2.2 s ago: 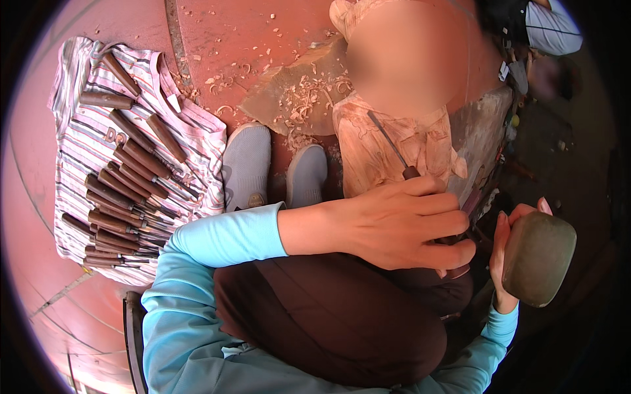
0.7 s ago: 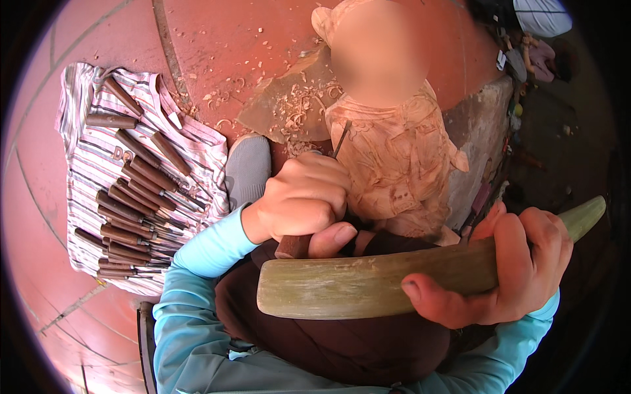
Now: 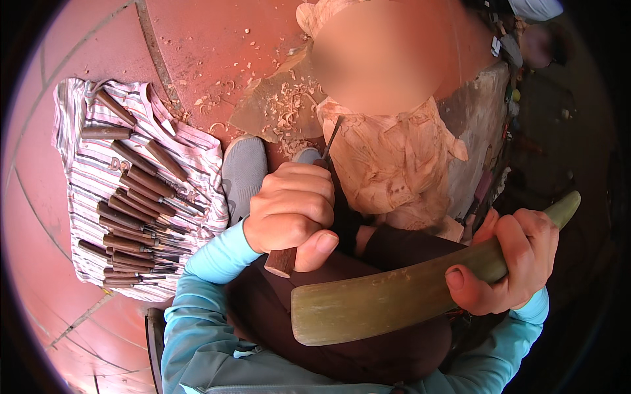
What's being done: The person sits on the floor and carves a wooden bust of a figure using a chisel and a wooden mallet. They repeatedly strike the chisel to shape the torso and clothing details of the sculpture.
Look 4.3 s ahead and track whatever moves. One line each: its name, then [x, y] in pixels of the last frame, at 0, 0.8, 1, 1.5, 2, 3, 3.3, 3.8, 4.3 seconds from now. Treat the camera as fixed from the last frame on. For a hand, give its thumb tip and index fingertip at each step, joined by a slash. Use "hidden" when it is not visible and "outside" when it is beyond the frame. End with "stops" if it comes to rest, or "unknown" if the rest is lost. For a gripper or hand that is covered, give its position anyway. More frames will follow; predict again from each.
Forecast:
green wooden mallet: [434, 286] [452, 316] [435, 277] [459, 256] [507, 184] [499, 175] [506, 175] [514, 176] [509, 189]
narrow wood-handled chisel: [308, 197] [327, 195] [315, 201] [317, 193] [286, 200] [141, 243] hidden hidden hidden
left hand: [331, 238]/[310, 234] [361, 213]/[324, 226] [333, 215]/[318, 218] [370, 195]/[365, 179] [332, 196]/[326, 181] [145, 241]/[125, 235] [141, 244]/[134, 244] [164, 256]/[151, 260] [158, 258]/[147, 255]
right hand: [475, 228]/[449, 276] [482, 223]/[458, 275] [477, 218]/[425, 277] [482, 225]/[495, 222] [473, 200]/[485, 193] [474, 192]/[486, 164] [477, 192]/[490, 166] [481, 198]/[494, 170] [480, 209]/[495, 183]

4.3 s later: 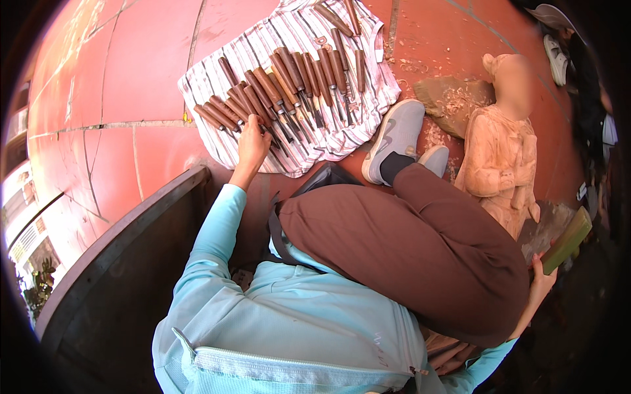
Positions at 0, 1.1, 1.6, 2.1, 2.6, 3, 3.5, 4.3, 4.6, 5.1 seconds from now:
green wooden mallet: [562, 246] [544, 244] [550, 273] [553, 271] [549, 277] [538, 262] [562, 278] [567, 275] [558, 280] [572, 279]
wide-bladed wood-handled chisel: [253, 120] [358, 70] [520, 178] [515, 175] [516, 169] [515, 168] [520, 168] [519, 170] [521, 167] [523, 162]
left hand: [265, 132]/[259, 121] [386, 84]/[377, 77] [536, 208]/[547, 204] [533, 210]/[528, 199] [538, 198]/[527, 189] [531, 196]/[532, 188] [535, 191]/[535, 183] [543, 195]/[533, 188] [543, 188]/[533, 183] [542, 185]/[538, 177]
right hand: [537, 255]/[553, 241] [526, 253]/[542, 242] [532, 244]/[548, 237] [541, 238]/[562, 231] [542, 237]/[559, 227] [545, 239]/[558, 234] [547, 235]/[551, 236] [548, 239]/[567, 238] [546, 243]/[563, 235] [548, 243]/[560, 236]

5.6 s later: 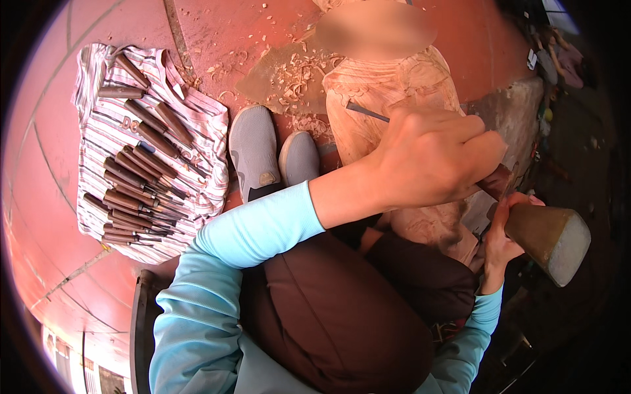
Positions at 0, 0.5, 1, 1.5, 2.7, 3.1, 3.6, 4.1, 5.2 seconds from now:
green wooden mallet: [544, 239] [530, 268] [543, 269] [553, 216] [555, 224] [543, 203] [507, 262] [509, 263] [520, 285]
wide-bladed wood-handled chisel: [429, 141] [416, 168] [431, 151] [436, 130] [435, 130] [433, 126] [398, 181] [259, 165] [403, 167]
left hand: [486, 147]/[464, 154] [463, 200]/[449, 199] [456, 184]/[466, 172] [481, 150]/[484, 140] [483, 145]/[477, 138] [479, 141]/[473, 134] [449, 193]/[453, 190] [317, 156]/[304, 144] [457, 181]/[424, 198]
right hand: [503, 200]/[512, 195] [501, 208]/[514, 211] [508, 207]/[525, 204] [508, 204]/[529, 194] [507, 205]/[531, 189] [508, 201]/[531, 189] [500, 205]/[517, 200] [491, 210]/[509, 201] [507, 212]/[533, 211]

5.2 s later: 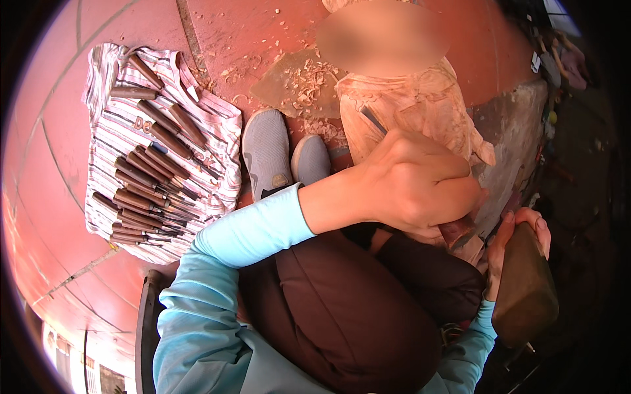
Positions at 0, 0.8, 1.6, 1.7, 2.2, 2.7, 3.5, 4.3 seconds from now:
green wooden mallet: [524, 281] [494, 285] [511, 287] [511, 287] [507, 291] [505, 294] [507, 296] [475, 284]
wide-bladed wood-handled chisel: [414, 169] [397, 189] [411, 176] [408, 176] [402, 184] [399, 180] [408, 182] [386, 186]
left hand: [464, 182]/[434, 198] [460, 211]/[429, 225] [460, 192]/[430, 209] [458, 200]/[432, 207] [454, 215]/[419, 226] [448, 199]/[411, 213] [454, 211]/[432, 216] [437, 222]/[400, 235]
right hand: [511, 212]/[534, 210] [508, 212]/[530, 230] [509, 216]/[537, 226] [508, 217]/[538, 227] [504, 219]/[534, 229] [504, 219]/[535, 232] [504, 222]/[536, 238] [502, 218]/[519, 233]

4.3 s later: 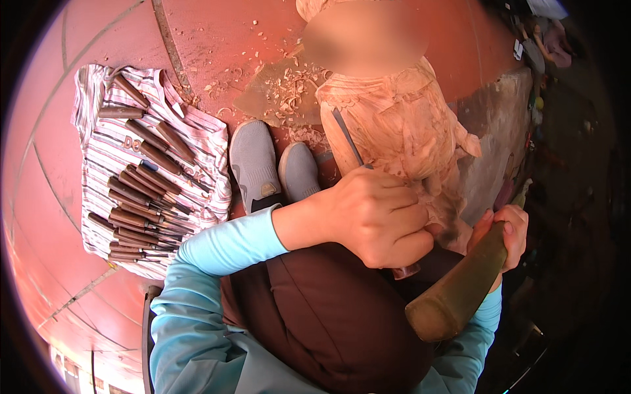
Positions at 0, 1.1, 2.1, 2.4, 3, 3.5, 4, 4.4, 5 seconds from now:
green wooden mallet: [468, 276] [465, 273] [455, 275] [473, 282] [488, 289] [496, 289] [490, 289] [496, 278] [523, 285]
wide-bladed wood-handled chisel: [371, 187] [379, 182] [333, 180] [269, 163] [400, 183] [392, 184] [392, 181] [397, 189] [409, 176]
left hand: [423, 218]/[388, 233] [436, 211]/[402, 227] [381, 186]/[364, 194] [319, 158]/[313, 144] [450, 223]/[421, 221] [439, 212]/[402, 219] [437, 206]/[402, 215] [445, 215]/[412, 226] [453, 197]/[433, 205]
right hand: [491, 209]/[509, 223] [490, 208]/[507, 220] [486, 208]/[501, 220] [488, 210]/[507, 219] [496, 213]/[523, 234] [501, 214]/[523, 239] [499, 216]/[523, 237] [501, 208]/[526, 223] [499, 215]/[531, 224]

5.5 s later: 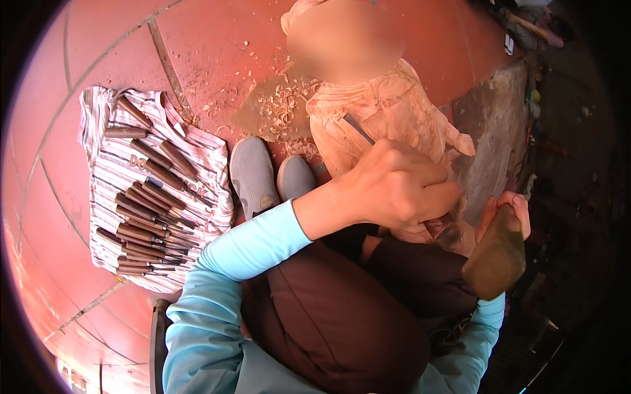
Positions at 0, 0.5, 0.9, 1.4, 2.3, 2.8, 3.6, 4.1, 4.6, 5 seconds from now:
green wooden mallet: [497, 251] [473, 231] [493, 251] [496, 272] [527, 253] [496, 229] [494, 261] [467, 264] [450, 292] [435, 259]
wide-bladed wood-handled chisel: [396, 169] [395, 163] [395, 164] [274, 172] [412, 164] [397, 169] [393, 178] [373, 186] [350, 191] [338, 192]
left hand: [438, 196]/[425, 193] [434, 202]/[434, 187] [440, 186]/[422, 195] [328, 166]/[315, 150] [458, 194]/[446, 186] [454, 200]/[428, 194] [444, 203]/[417, 211] [419, 207]/[387, 218] [381, 217]/[347, 221] [370, 218]/[334, 220]
right hand: [503, 201]/[515, 197] [498, 196]/[517, 195] [491, 196]/[513, 193] [491, 205]/[519, 208] [491, 203]/[516, 189] [491, 197]/[503, 192] [486, 202]/[509, 201] [489, 196]/[499, 206] [473, 220]/[474, 241] [468, 222]/[465, 233]

